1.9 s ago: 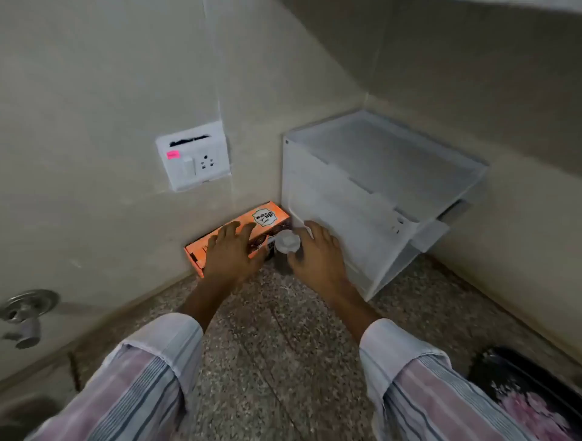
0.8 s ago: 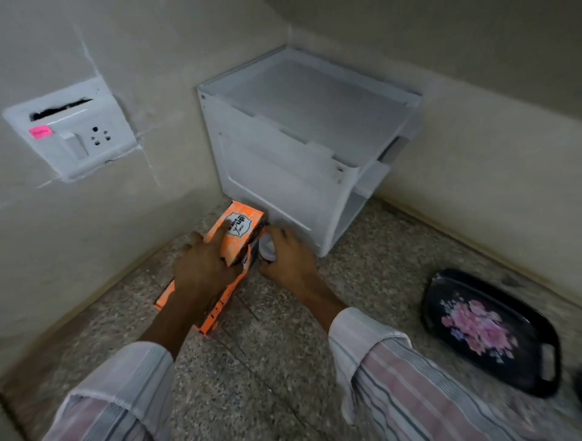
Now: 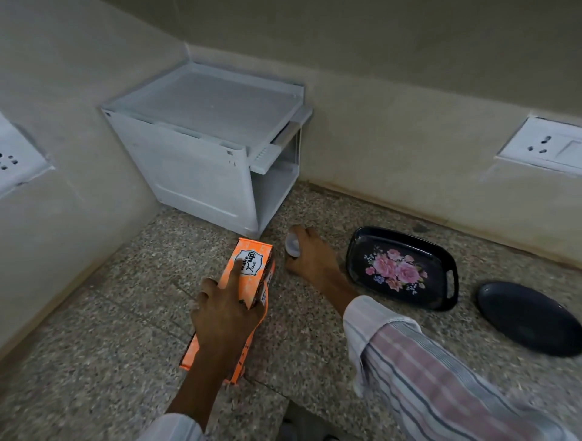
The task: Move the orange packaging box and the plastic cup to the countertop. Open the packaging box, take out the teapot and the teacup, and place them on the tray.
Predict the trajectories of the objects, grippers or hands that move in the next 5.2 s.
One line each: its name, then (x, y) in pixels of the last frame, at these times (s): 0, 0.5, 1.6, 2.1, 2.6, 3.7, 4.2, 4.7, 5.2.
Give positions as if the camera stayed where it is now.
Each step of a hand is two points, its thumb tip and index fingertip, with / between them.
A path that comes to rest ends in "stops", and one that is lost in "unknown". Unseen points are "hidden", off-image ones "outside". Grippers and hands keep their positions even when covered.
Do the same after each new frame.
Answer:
orange packaging box: (231, 307) (233, 295) (240, 296) (240, 296) (233, 295) (239, 316) (239, 316) (259, 314) (265, 314)
black floral tray: (401, 268) (401, 268) (403, 299) (410, 332) (416, 338) stops
left hand: (263, 300)/(235, 260) (267, 289)/(241, 250) (355, 294)/(364, 285) (361, 334)/(369, 321) (280, 289)/(279, 273) (257, 307)/(264, 293) (277, 314)/(273, 287) (284, 303)/(279, 280) (286, 301)/(280, 277)
right hand: (285, 261)/(293, 230) (280, 253)/(295, 217) (467, 353)/(458, 338) (479, 401)/(472, 381) (332, 314)/(347, 297) (271, 312)/(270, 298) (278, 317)/(280, 310) (312, 317)/(312, 318) (325, 319)/(321, 322)

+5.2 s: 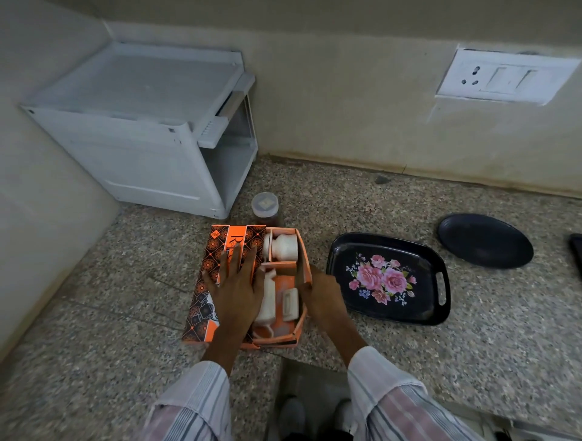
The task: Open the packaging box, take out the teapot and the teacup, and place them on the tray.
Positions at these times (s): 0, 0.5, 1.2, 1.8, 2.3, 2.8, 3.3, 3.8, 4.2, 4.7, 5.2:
white teapot with orange trim: (266, 300) (266, 300) (264, 296) (272, 290) (335, 254) (361, 257) (372, 258) (375, 259) (375, 261) stops
left hand: (260, 268)/(252, 248) (258, 266)/(252, 246) (246, 266)/(246, 245) (244, 267)/(242, 245) (310, 258)/(316, 235) (334, 260)/(338, 254) (343, 267)/(339, 244) (344, 258)/(346, 244) (346, 261)/(348, 247) (276, 240)/(286, 225) (260, 273)/(267, 250)
right hand: (300, 277)/(298, 281) (299, 275)/(301, 275) (252, 301)/(272, 300) (263, 297)/(278, 280) (320, 261)/(340, 245) (343, 269)/(367, 254) (352, 268)/(387, 249) (356, 265)/(393, 250) (356, 267)/(394, 251) (327, 263)/(344, 243) (290, 287)/(297, 278)

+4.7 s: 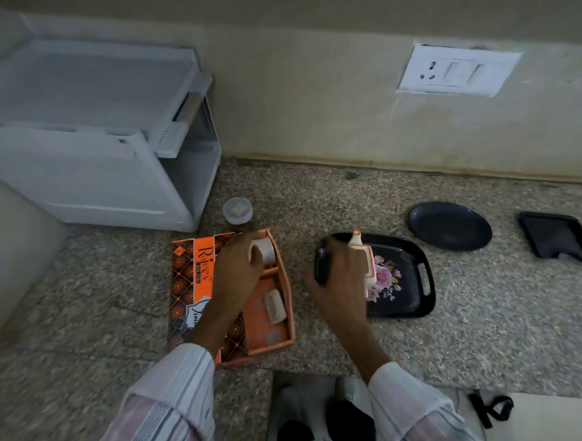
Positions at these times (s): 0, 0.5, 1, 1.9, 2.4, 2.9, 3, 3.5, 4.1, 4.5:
small white teapot lid: (275, 306) hidden hidden (271, 281) (358, 251) (356, 253) (356, 253) (351, 256) (354, 259) (356, 260)
left hand: (254, 251)/(263, 233) (241, 287)/(245, 262) (237, 286)/(242, 261) (250, 263)/(251, 248) (324, 255)/(318, 240) (324, 261)/(318, 247) (325, 262)/(317, 245) (325, 264)/(316, 248) (306, 259)/(302, 237) (251, 270)/(238, 248)
right hand: (311, 268)/(326, 246) (274, 298)/(279, 286) (250, 300)/(246, 280) (261, 286)/(269, 267) (350, 249)/(371, 249) (348, 250)/(372, 246) (348, 252)/(374, 247) (339, 257)/(368, 249) (333, 247)/(351, 229) (256, 264)/(261, 233)

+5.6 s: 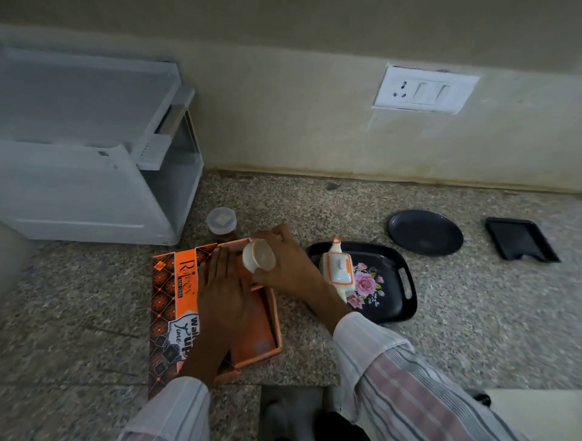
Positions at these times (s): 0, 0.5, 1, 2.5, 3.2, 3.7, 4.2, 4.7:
orange packaging box: (213, 311) (206, 311) (206, 311) (210, 311) (193, 312) (191, 313) stops
white teacup with orange rim: (258, 256) (376, 240) (387, 258) (393, 261) stops
white teacup with orange rim: (226, 263) (226, 263) (226, 263) (219, 266) (210, 275) (212, 273) (238, 258) (351, 238)
left hand: (243, 275)/(231, 253) (342, 264)/(338, 240) (348, 268)/(345, 243) (224, 288)/(205, 262) (202, 290)/(189, 264) (195, 289)/(180, 265) (217, 290)/(208, 265) (331, 271)/(325, 246)
right hand: (253, 275)/(255, 237) (361, 251)/(381, 226) (377, 263)/(392, 249) (221, 275)/(216, 249) (205, 291)/(214, 259) (205, 289)/(214, 256) (228, 272)/(241, 244) (338, 250)/(353, 220)

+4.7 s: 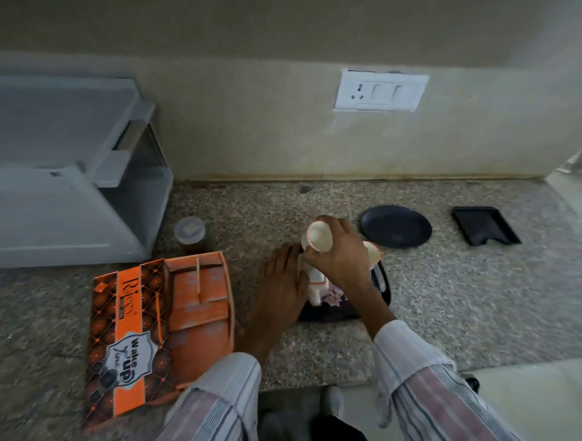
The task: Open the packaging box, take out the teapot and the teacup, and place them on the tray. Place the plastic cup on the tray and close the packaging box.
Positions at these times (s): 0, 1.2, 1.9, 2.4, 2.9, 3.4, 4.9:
lidded clear plastic cup: (191, 235) (191, 235) (191, 235) (191, 235) (192, 234) (192, 234) (336, 240)
white teapot with orange trim: (315, 280) (312, 271) (303, 269) stops
white teacup with orange rim: (318, 237) (373, 283) (373, 281) (380, 284) stops
left hand: (302, 271)/(295, 248) (333, 282)/(320, 250) (324, 279)/(309, 245) (269, 267)/(253, 246) (202, 266)/(184, 253) (201, 266)/(184, 254) (283, 262)/(287, 250)
right hand: (306, 250)/(319, 220) (362, 293)/(386, 264) (362, 292)/(386, 264) (302, 253)/(313, 225) (191, 255)/(195, 215) (189, 251)/(194, 213) (323, 249)/(341, 222)

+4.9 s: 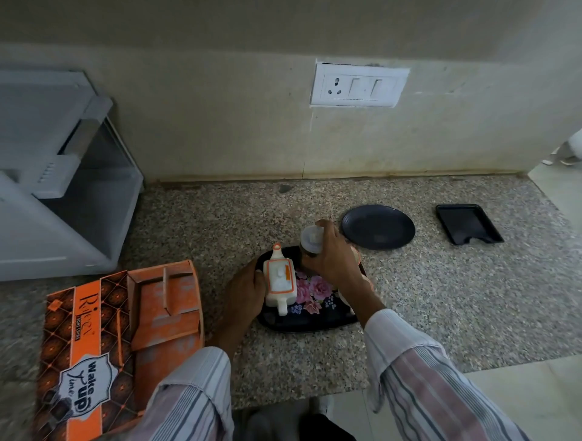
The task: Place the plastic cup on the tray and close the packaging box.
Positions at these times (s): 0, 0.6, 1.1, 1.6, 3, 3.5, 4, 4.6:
orange packaging box: (123, 353) (123, 353) (123, 353) (129, 346) (2, 379) outside outside outside
left hand: (257, 270)/(262, 257) (259, 271)/(264, 260) (223, 269)/(220, 253) (45, 354)/(35, 350) outside outside outside outside
right hand: (299, 256)/(318, 226) (302, 263)/(320, 230) (245, 264)/(258, 234) (185, 319)/(187, 298) (14, 355)/(20, 354) outside outside outside

